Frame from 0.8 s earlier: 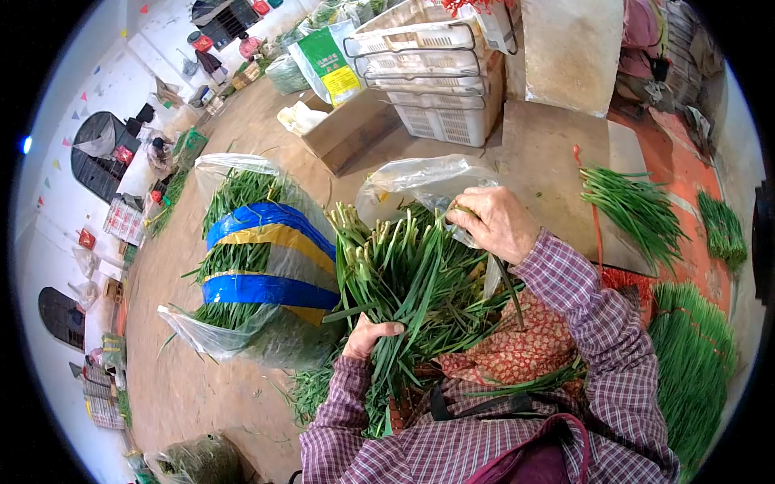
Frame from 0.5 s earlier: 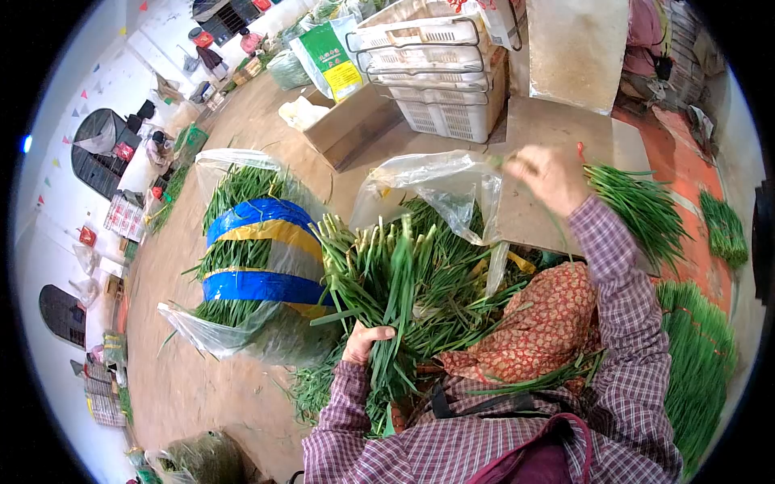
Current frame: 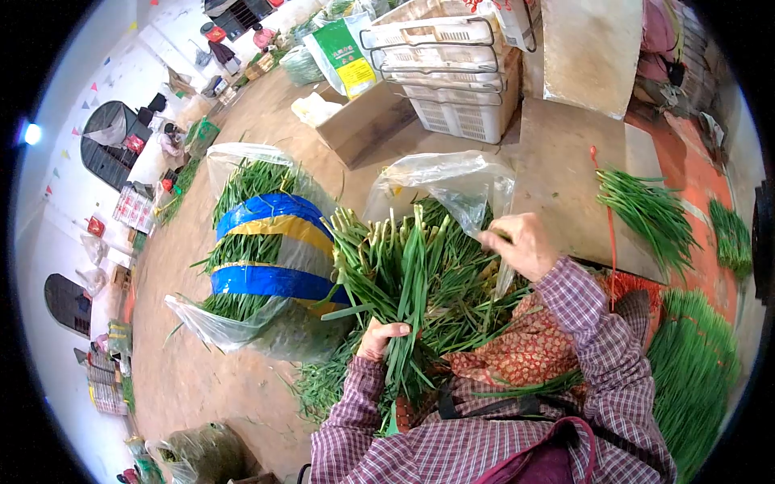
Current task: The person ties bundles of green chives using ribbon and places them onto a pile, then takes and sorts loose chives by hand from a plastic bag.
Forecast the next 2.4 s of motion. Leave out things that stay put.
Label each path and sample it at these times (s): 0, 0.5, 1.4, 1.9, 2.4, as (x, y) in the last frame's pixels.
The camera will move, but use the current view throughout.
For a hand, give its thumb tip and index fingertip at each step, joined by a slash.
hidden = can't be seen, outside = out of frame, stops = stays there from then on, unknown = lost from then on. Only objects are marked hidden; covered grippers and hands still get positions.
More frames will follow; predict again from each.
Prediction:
small handful of green chives: (506, 260) (455, 262) (478, 269) (543, 231) (486, 259)
left hand: (403, 325)/(414, 308) (419, 319)/(415, 304) (415, 319)/(413, 310) (401, 317)/(412, 305) (406, 321)/(411, 307)
right hand: (486, 246)/(489, 239) (444, 220)/(457, 229) (435, 224)/(437, 217) (551, 152)/(532, 158) (449, 236)/(456, 232)

